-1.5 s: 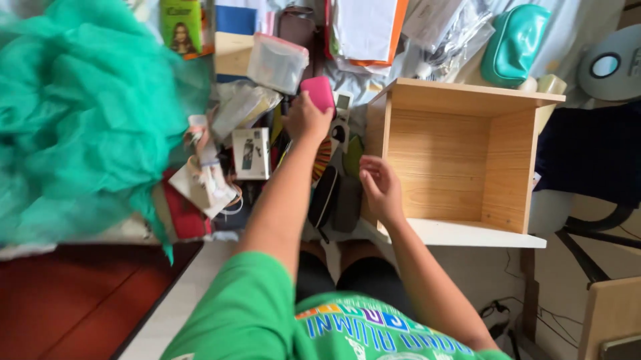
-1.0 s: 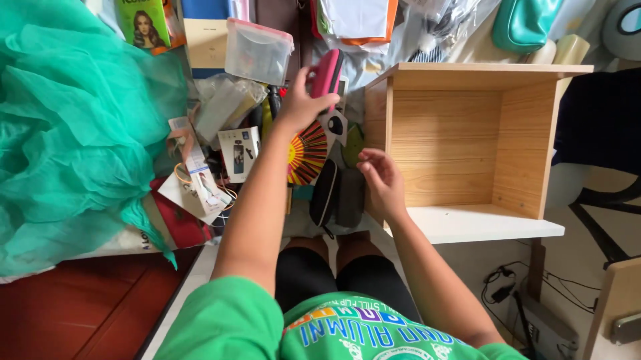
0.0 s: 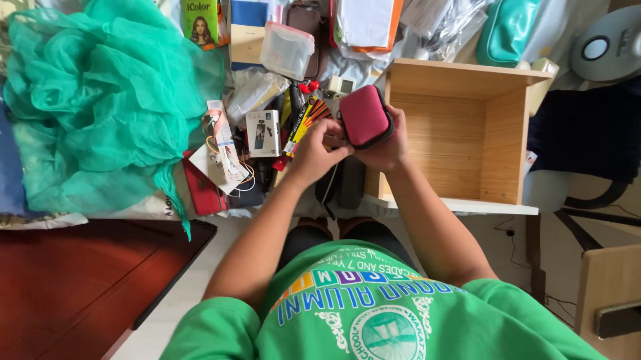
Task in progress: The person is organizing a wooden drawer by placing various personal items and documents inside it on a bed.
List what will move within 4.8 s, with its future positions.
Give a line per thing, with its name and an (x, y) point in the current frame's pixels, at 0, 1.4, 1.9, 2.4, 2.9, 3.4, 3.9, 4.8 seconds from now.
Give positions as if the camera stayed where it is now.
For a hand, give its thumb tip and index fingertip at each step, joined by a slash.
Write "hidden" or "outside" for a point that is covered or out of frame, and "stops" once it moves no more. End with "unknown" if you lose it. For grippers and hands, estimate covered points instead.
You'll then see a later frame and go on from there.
pink zippered case: (365, 117) (392, 149) (406, 122) (393, 123) (394, 138) (369, 159) (390, 135) (390, 134)
left hand: (351, 146)/(339, 132) (389, 185)/(406, 111) (387, 177)/(372, 111) (379, 142)/(370, 136) (377, 167)/(368, 168) (350, 127)/(344, 131) (353, 145)/(364, 112) (368, 150)/(364, 100)
right hand: (389, 105)/(348, 105) (404, 143)/(380, 113) (421, 121)/(398, 107) (426, 111)/(397, 114) (405, 116)/(387, 117) (384, 176)/(360, 137) (442, 130)/(403, 127) (432, 117)/(391, 119)

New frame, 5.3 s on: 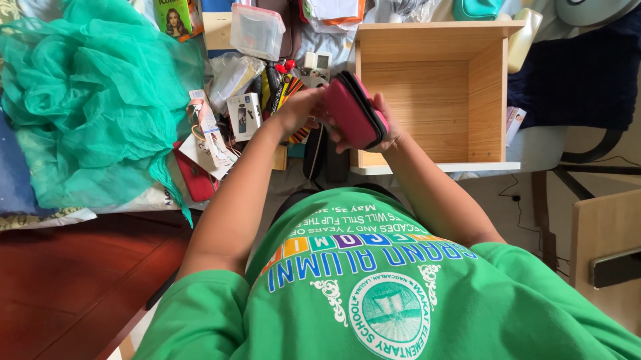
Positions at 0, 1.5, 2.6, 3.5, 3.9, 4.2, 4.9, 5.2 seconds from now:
pink zippered case: (355, 110) (335, 118) (317, 142) (301, 96) (254, 56) (139, 1) stops
small white product box: (243, 116) (243, 116) (258, 121) (167, 3) outside stops
clear plastic container with red-rimmed lid: (257, 31) (257, 31) (257, 31) (257, 31) (257, 31) (257, 31) (267, 17) (267, 3)
left hand: (323, 84)/(333, 97) (328, 143)/(321, 137) (279, 136)/(258, 140) (160, 22)/(160, 33) (251, 66)/(241, 53) (148, 10)/(138, 23) (250, 15)/(243, 16) (252, 12)/(245, 8)
right hand: (382, 91)/(331, 96) (350, 94)/(331, 108) (329, 123)/(316, 135) (314, 88)/(301, 91) (268, 54)/(281, 47) (274, 57)/(281, 55) (296, 14)/(295, 20) (292, 16)/(300, 10)

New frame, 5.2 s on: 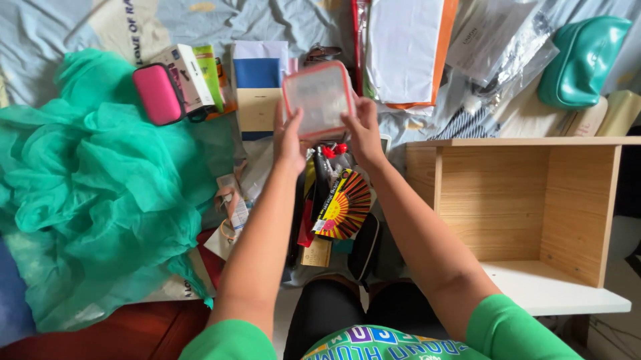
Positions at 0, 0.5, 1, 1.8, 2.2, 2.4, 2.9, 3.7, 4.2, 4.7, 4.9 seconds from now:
clear plastic container with red-rimmed lid: (319, 100) hidden hidden outside (312, 4) outside outside (324, 8) stops
stack of white papers with green edge: (404, 48) (404, 48) (404, 48) (404, 48) (404, 48) (404, 48) (404, 48) (372, 61) (426, 66) (561, 57) (565, 55)
orange envelope: (444, 50) (444, 50) (444, 50) (444, 50) (444, 50) (444, 50) (444, 50) (444, 50) (444, 50) (435, 53) (422, 55)
left hand: (300, 109)/(287, 95) (289, 19)/(284, 18) outside outside outside/(286, 2) outside (311, 1)/outside (344, 94)/(342, 92) (440, 101)/(439, 70) (440, 77)/(407, 63) (403, 100)/(375, 73)
right hand: (345, 110)/(354, 101) (379, 117)/(374, 108) (376, 118)/(372, 112) (376, 9)/(366, 4) outside (346, 9)/(341, 3) (376, 95)/(372, 87) (454, 92)/(453, 81) (463, 65)/(464, 54) (570, 52)/(539, 43) (578, 47)/(543, 40)

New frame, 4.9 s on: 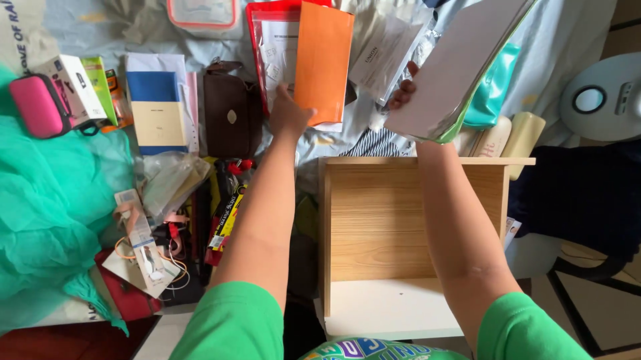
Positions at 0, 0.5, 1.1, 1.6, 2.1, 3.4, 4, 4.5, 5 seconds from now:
stack of white papers with green edge: (461, 68) (436, 68) (404, 74) (436, 59) (477, 66) (462, 65) (468, 66) (457, 68) (418, 47)
orange envelope: (322, 64) (268, 47) (358, 60) (418, 69) (431, 67) (437, 124) (443, 116) (436, 119) (401, 107)
white radiology envelope: (329, 127) (329, 127) (329, 127) (329, 70) (304, 54) (417, 61) (420, 58) (409, 81) (377, 60)
black plastic packet: hidden hidden hidden hidden hidden (423, 93) (431, 84) (358, 58) (249, 80)
small cream printed cards: hidden hidden hidden hidden hidden (391, 63) (419, 84) (339, 81) (283, 78)
left hand: (313, 109)/(284, 81) (261, 78)/(245, 54) (395, 110)/(397, 80) (324, 94)/(295, 79) (302, 82)/(291, 66) (381, 95)/(385, 70) (411, 132)/(414, 85) (359, 83)/(359, 93) (257, 103)/(267, 115)
right hand: (459, 60)/(430, 53) (444, 70)/(417, 70) (418, 66)/(399, 67) (425, 57)/(416, 72) (414, 67)/(385, 58) (437, 82)/(398, 66) (442, 90)/(403, 71) (431, 79)/(393, 84) (377, 57)/(349, 76)

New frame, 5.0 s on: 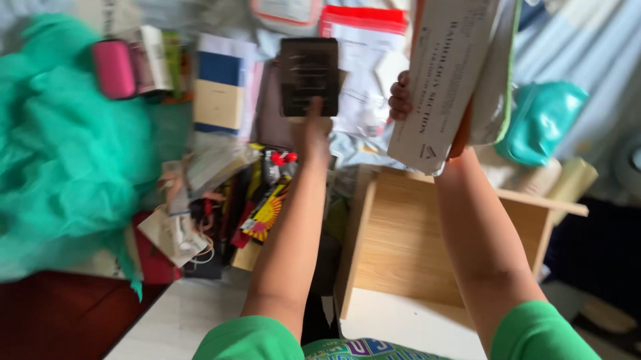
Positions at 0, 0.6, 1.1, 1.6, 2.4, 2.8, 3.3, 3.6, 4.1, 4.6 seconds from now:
stack of white papers with green edge: (493, 75) (454, 70) (482, 83) (498, 92) (495, 106) (497, 111) (550, 141) outside outside outside
orange envelope: (461, 130) (430, 129) (448, 133) (461, 142) (457, 149) (458, 156) (497, 174) (582, 311) outside (575, 327)
white radiology envelope: (443, 80) (400, 84) (436, 81) (452, 84) (458, 91) (455, 104) (499, 125) (620, 274) outside (609, 299)
black plastic packet: (309, 77) (159, 118) stops
small cream printed cards: (340, 80) (253, 129) (418, 95) (428, 94) (434, 98) (420, 100) (400, 102) (520, 188) (539, 307) hidden
left hand: (311, 100)/(317, 112) (240, 136)/(245, 136) (408, 132)/(426, 97) (439, 137)/(438, 98) (435, 131)/(424, 103) (388, 106)/(388, 107) (385, 105)/(388, 108) (508, 193)/(499, 172) (555, 294)/(560, 296) (507, 212)/(524, 203)
right hand: (444, 77)/(412, 90) (402, 87)/(375, 93) (428, 86)/(394, 86) (433, 91)/(415, 96) (453, 97)/(421, 95) (467, 103)/(434, 105) (496, 116)/(463, 123) (589, 249)/(555, 237) outside (584, 279)/(549, 257)

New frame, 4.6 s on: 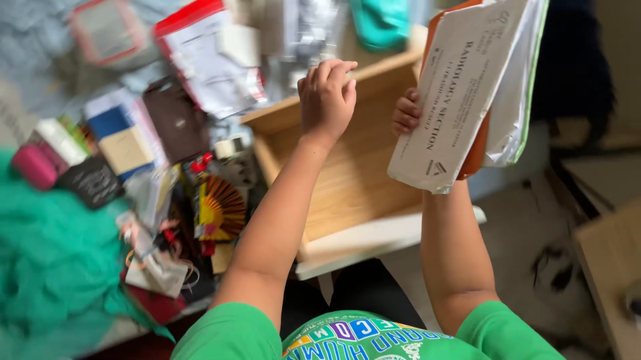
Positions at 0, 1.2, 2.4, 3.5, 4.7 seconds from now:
stack of white papers with green edge: (513, 90) (356, 34) (565, 189) (305, 84) (301, 24)
orange envelope: (475, 145) (353, 101) (502, 251) (329, 163) (302, 106)
white radiology envelope: (456, 98) (319, 63) (499, 256) (340, 165) (311, 110)
small white card: (238, 45) (244, 51) (470, 146) hidden hidden
clear bag with instruction sheet: (213, 66) (213, 66) (213, 66) (221, 75) (169, 77)
left hand: (353, 84)/(354, 67) (250, 60)/(217, 34) (468, 128)/(474, 124) (211, 103)/(196, 98) (178, 109)/(170, 105)
right hand: (457, 99)/(419, 101) (311, 55)/(290, 71) (575, 196)/(580, 202) (310, 87)/(338, 92) (297, 16)/(313, 13)

